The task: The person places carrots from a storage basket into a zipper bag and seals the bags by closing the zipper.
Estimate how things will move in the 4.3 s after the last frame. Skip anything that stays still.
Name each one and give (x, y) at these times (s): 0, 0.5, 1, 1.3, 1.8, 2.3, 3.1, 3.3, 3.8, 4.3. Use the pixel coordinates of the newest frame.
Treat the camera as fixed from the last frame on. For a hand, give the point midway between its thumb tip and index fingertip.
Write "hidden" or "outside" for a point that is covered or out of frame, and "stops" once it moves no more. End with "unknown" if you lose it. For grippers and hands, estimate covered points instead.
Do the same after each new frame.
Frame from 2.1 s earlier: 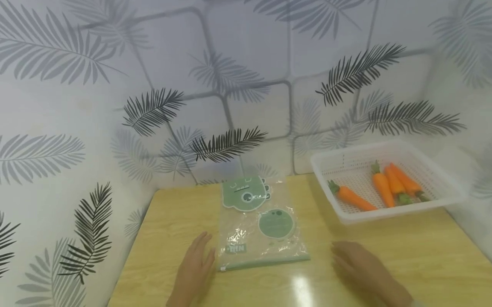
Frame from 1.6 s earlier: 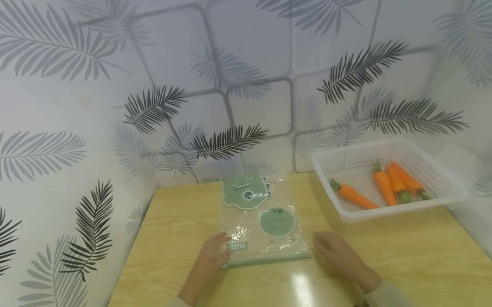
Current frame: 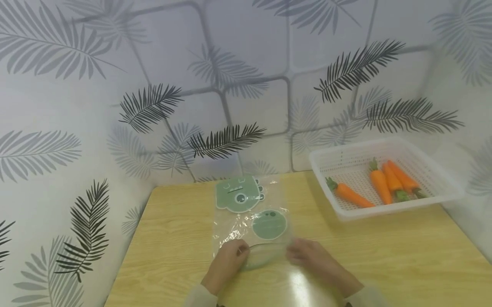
clear zipper bag with green cartoon print: (251, 221) (249, 225) (247, 232) (245, 234) (242, 236) (241, 236) (240, 235) (239, 234) (236, 237) (234, 238)
left hand: (250, 242) (257, 246) (266, 249) (267, 250) (261, 244) (255, 238) (242, 223) (237, 220) stops
right hand: (290, 237) (283, 238) (278, 237) (276, 237) (276, 235) (277, 234) (281, 230) (282, 226) (283, 220) (281, 219)

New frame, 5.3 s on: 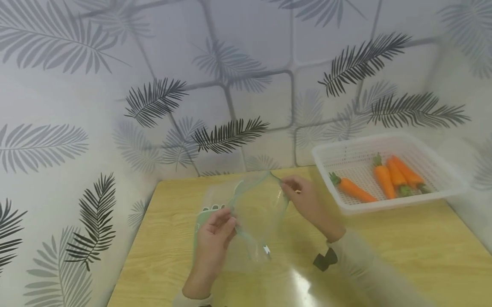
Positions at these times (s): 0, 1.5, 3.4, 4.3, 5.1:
orange carrot with green top: (354, 190) (354, 190) hidden (356, 169) (340, 145)
right hand: (279, 182) (334, 155) unknown

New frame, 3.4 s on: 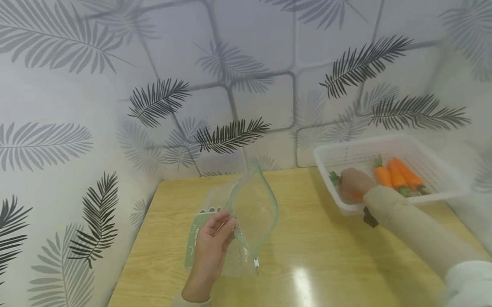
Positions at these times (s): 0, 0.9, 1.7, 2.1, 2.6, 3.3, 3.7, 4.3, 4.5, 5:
orange carrot with green top: hidden (357, 169) (341, 146) (327, 148) (306, 167) (275, 184) (266, 185) (264, 189) (262, 190) (262, 193)

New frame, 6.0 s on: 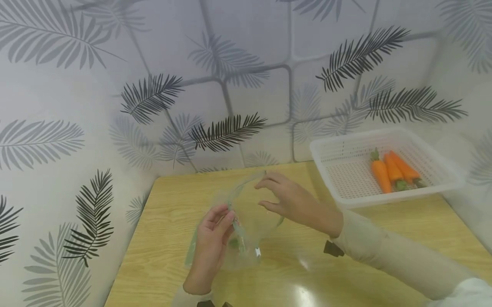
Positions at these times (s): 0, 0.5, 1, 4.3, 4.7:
right hand: (259, 192) (268, 189) (287, 175) unknown

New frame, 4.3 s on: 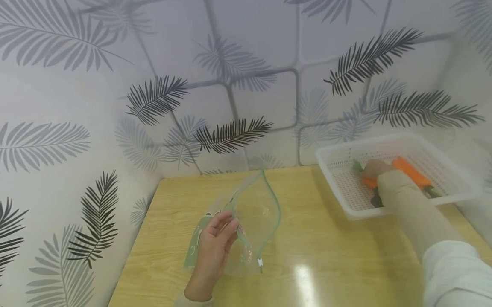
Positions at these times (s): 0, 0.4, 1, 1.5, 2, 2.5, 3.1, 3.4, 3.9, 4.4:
orange carrot with green top: hidden hidden (368, 173) (364, 161) (352, 150) (332, 147) (308, 160) (296, 172) (278, 186) (265, 192)

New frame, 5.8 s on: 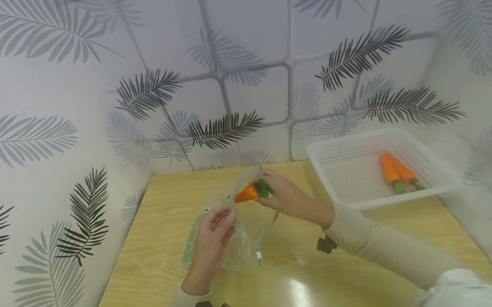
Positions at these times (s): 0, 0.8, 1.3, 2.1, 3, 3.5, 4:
orange carrot with green top: (249, 193) (235, 225) stops
right hand: (254, 190) (263, 186) (288, 170) (346, 152) (373, 167) (374, 174) (375, 168)

